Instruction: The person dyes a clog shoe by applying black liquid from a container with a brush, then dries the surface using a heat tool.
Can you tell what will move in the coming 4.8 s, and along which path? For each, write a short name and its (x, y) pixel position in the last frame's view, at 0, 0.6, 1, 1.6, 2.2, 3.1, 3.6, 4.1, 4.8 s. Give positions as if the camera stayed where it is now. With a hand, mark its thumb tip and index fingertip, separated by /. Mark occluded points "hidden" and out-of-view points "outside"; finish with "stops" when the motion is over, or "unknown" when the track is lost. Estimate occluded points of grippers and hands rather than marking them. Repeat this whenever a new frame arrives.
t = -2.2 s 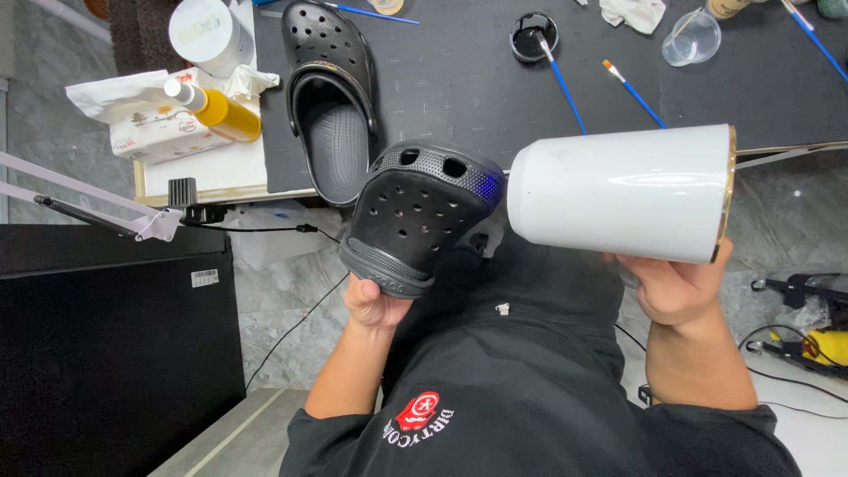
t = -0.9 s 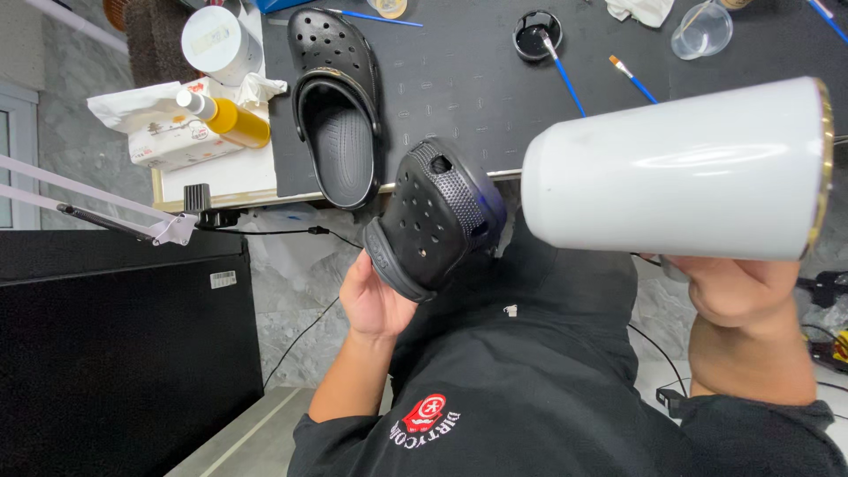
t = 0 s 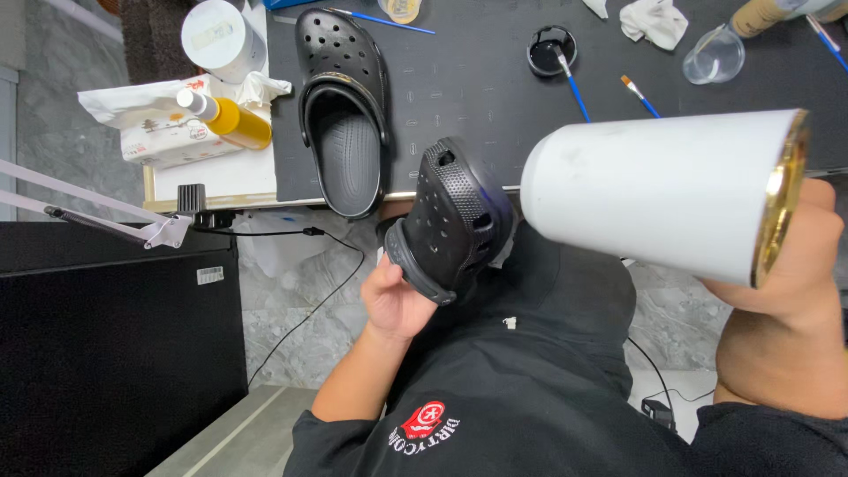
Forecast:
black clog shoe: (448, 220) (477, 170) (475, 174) (491, 166) (495, 192) (477, 185) (476, 174) (474, 173) (466, 166)
white hair dryer with gold rim: (665, 192) (718, 101) (698, 147) (713, 138) (710, 115) (606, 242) (599, 256) (612, 231) (609, 242)
left hand: (392, 262)/(423, 219) (418, 207)/(454, 173) (402, 186)/(462, 169) (420, 182)/(478, 165) (437, 212)/(480, 186) (420, 195)/(463, 177) (417, 187)/(461, 164) (421, 183)/(461, 159) (410, 170)/(461, 142)
right hand: (672, 206)/(683, 171) (695, 133)/(713, 93) (714, 139)/(737, 94) (704, 170)/(728, 124) (721, 132)/(734, 95) (642, 223)/(646, 166) (631, 256)/(635, 199) (628, 236)/(642, 216) (609, 275)/(613, 214)

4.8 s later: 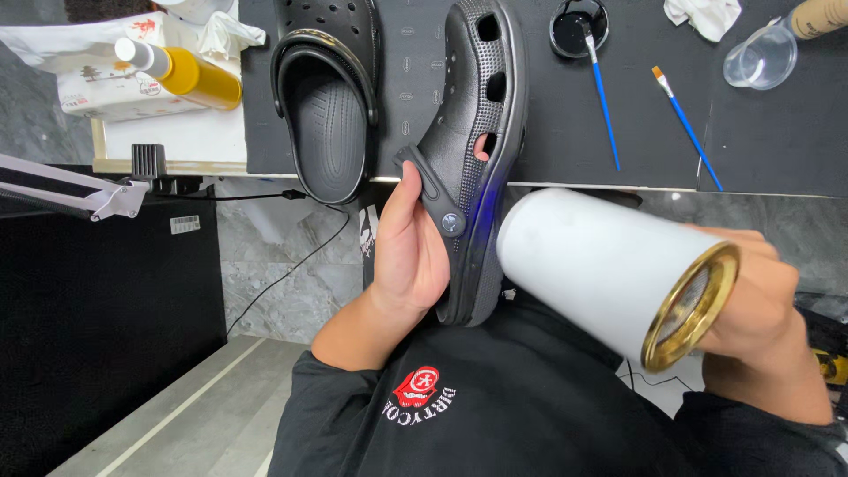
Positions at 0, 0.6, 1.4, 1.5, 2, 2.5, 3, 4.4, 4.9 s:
black clog shoe: (470, 162) (468, 144) (477, 157) (478, 162) (479, 201) (495, 207) (488, 210) (485, 199) (480, 207)
white hair dryer with gold rim: (617, 272) (636, 273) (627, 275) (635, 276) (742, 250) (752, 215) (737, 225) (750, 161) (741, 154)
left hand: (406, 161)/(468, 133) (395, 157)/(453, 131) (400, 183)/(450, 163) (403, 193)/(455, 172) (418, 249)/(456, 192) (432, 269)/(474, 216) (428, 257)/(467, 214) (446, 265)/(473, 228) (478, 283)/(489, 264)
right hand: (612, 308)/(628, 242) (624, 284)/(642, 254) (645, 278)/(656, 251) (651, 283)/(666, 254) (747, 251)/(777, 221) (742, 245)/(773, 212) (719, 238)/(757, 201) (722, 210)/(726, 211) (705, 192)/(706, 199)

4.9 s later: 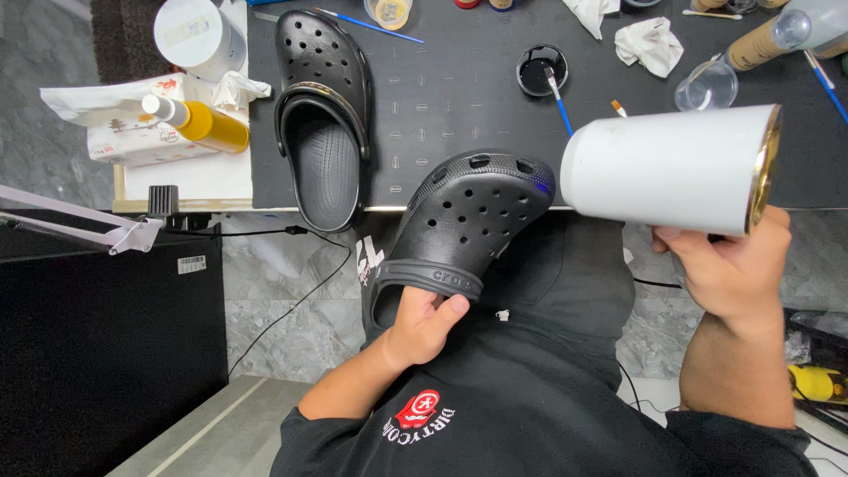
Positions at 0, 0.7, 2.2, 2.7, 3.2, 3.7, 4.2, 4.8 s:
black clog shoe: (461, 232) (456, 241) (438, 249) (426, 251) (409, 268) (428, 241) (441, 213) (455, 210)
white hair dryer with gold rim: (673, 170) (678, 185) (605, 259) (717, 160) (589, 207) (655, 167) (667, 188) (587, 270)
left hand: (463, 302)/(473, 284) (480, 307)/(474, 287) (502, 288)/(497, 250) (466, 304)/(464, 271) (465, 315)/(462, 275) (442, 310)/(439, 274) (412, 283)/(427, 227) (390, 223)/(439, 199)
right hand: (649, 204)/(652, 211) (662, 220)/(665, 222) (610, 278)/(612, 253) (704, 228)/(702, 209) (627, 266)/(626, 235) (658, 220)/(656, 219) (657, 239)/(682, 195) (608, 284)/(626, 246)

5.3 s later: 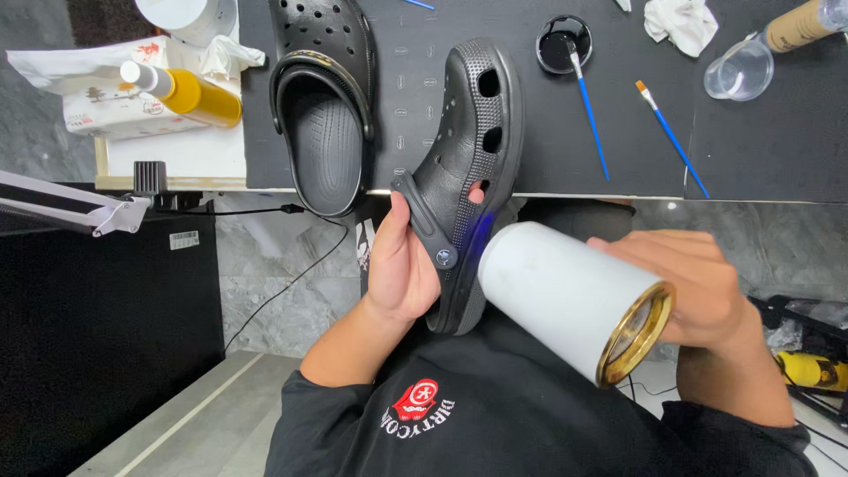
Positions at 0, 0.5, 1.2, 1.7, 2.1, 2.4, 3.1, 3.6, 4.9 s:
black clog shoe: (464, 186) (470, 189) (444, 170) (440, 168) (449, 168) (451, 169) (463, 177) (467, 179) (468, 185)
white hair dryer with gold rim: (576, 298) (579, 269) (595, 264) (605, 268) (623, 257) (666, 228) (620, 245) (621, 251) (638, 221)
left hand: (395, 191)/(459, 169) (403, 190)/(462, 169) (372, 173)/(432, 151) (368, 177)/(427, 163) (375, 183)/(438, 160) (372, 191)/(437, 165) (387, 200)/(450, 173) (392, 198)/(451, 170) (396, 194)/(457, 166)
right hand: (599, 297)/(605, 244) (594, 278)/(613, 230) (601, 295)/(609, 259) (614, 272)/(626, 251) (638, 252)/(645, 229) (647, 240)/(661, 220) (625, 237)/(637, 216) (633, 238)/(647, 216) (629, 223)/(657, 190)

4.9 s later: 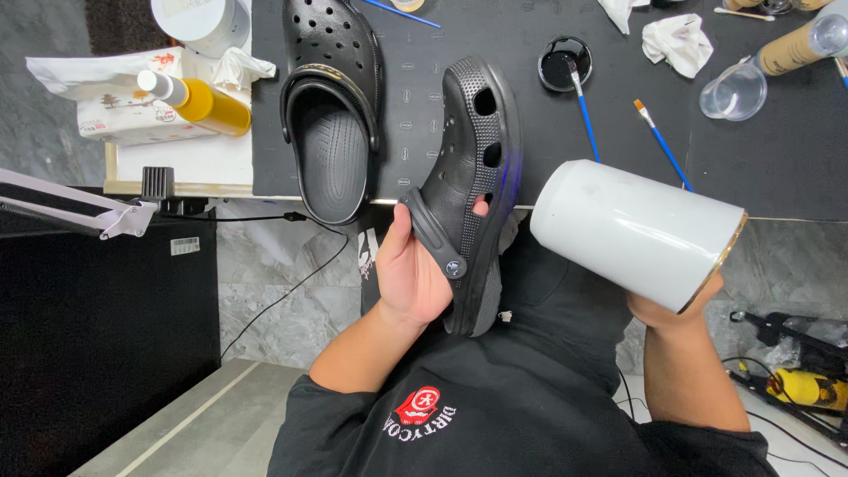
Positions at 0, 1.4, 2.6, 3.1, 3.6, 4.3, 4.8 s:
black clog shoe: (470, 196) (441, 191) (436, 160) (466, 178) (483, 220) (475, 237) (479, 234)
white hair dryer with gold rim: (636, 235) (594, 312) outside (837, 148) (843, 146) stops
left hand: (400, 204)/(460, 178) (373, 208)/(427, 183) (365, 201)/(421, 165) (391, 202)/(443, 168) (409, 251)/(458, 214) (404, 244)/(461, 227) (405, 228)/(468, 212)
right hand: (627, 236)/(654, 204) (634, 302)/(602, 283) (813, 243)/outside (776, 217)/(824, 186) (597, 283)/(636, 227) (518, 309)/(514, 236) (546, 201)/(551, 120)

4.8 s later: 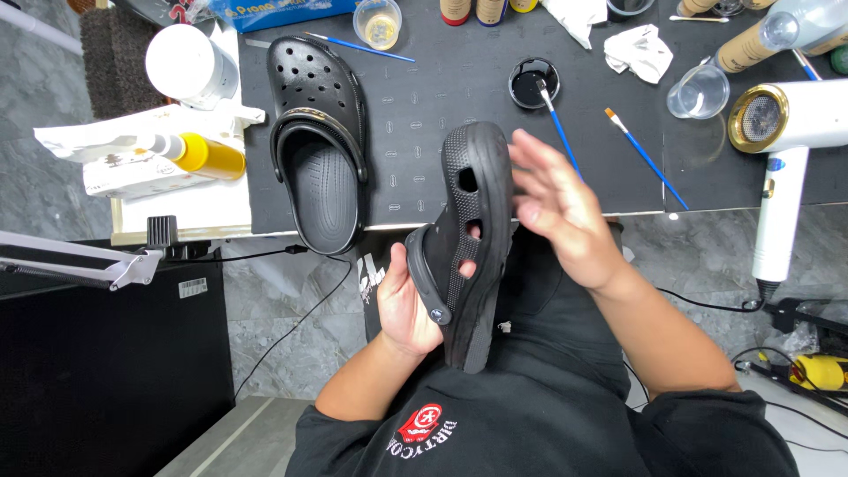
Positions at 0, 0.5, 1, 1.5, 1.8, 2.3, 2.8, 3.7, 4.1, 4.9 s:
black clog shoe: (466, 244) (467, 250) (443, 166) (464, 101) (454, 90) (440, 97) (452, 93) (455, 169) (458, 187) (458, 191)
blue paintbrush with black-stained tip: (560, 131) (560, 131) (567, 112) (669, 74) (660, 25) (593, 45) (600, 61) (599, 224) (596, 256) (580, 286)
left hand: (396, 245)/(454, 224) (429, 342)/(471, 234) (368, 236)/(429, 146) (401, 154)/(464, 99) (383, 154)/(439, 106) (370, 154)/(419, 107) (383, 149)/(450, 95) (374, 239)/(455, 177) (382, 266)/(462, 206) (380, 267)/(457, 204)
right hand: (522, 206)/(519, 131) (514, 221)/(507, 143) (569, 129)/(586, 112) (650, 23)/(658, 19) outside (561, 3)/(562, 9) (560, 29)/(560, 38) (550, 209)/(550, 185) (545, 247)/(545, 221) (510, 264)/(516, 235)

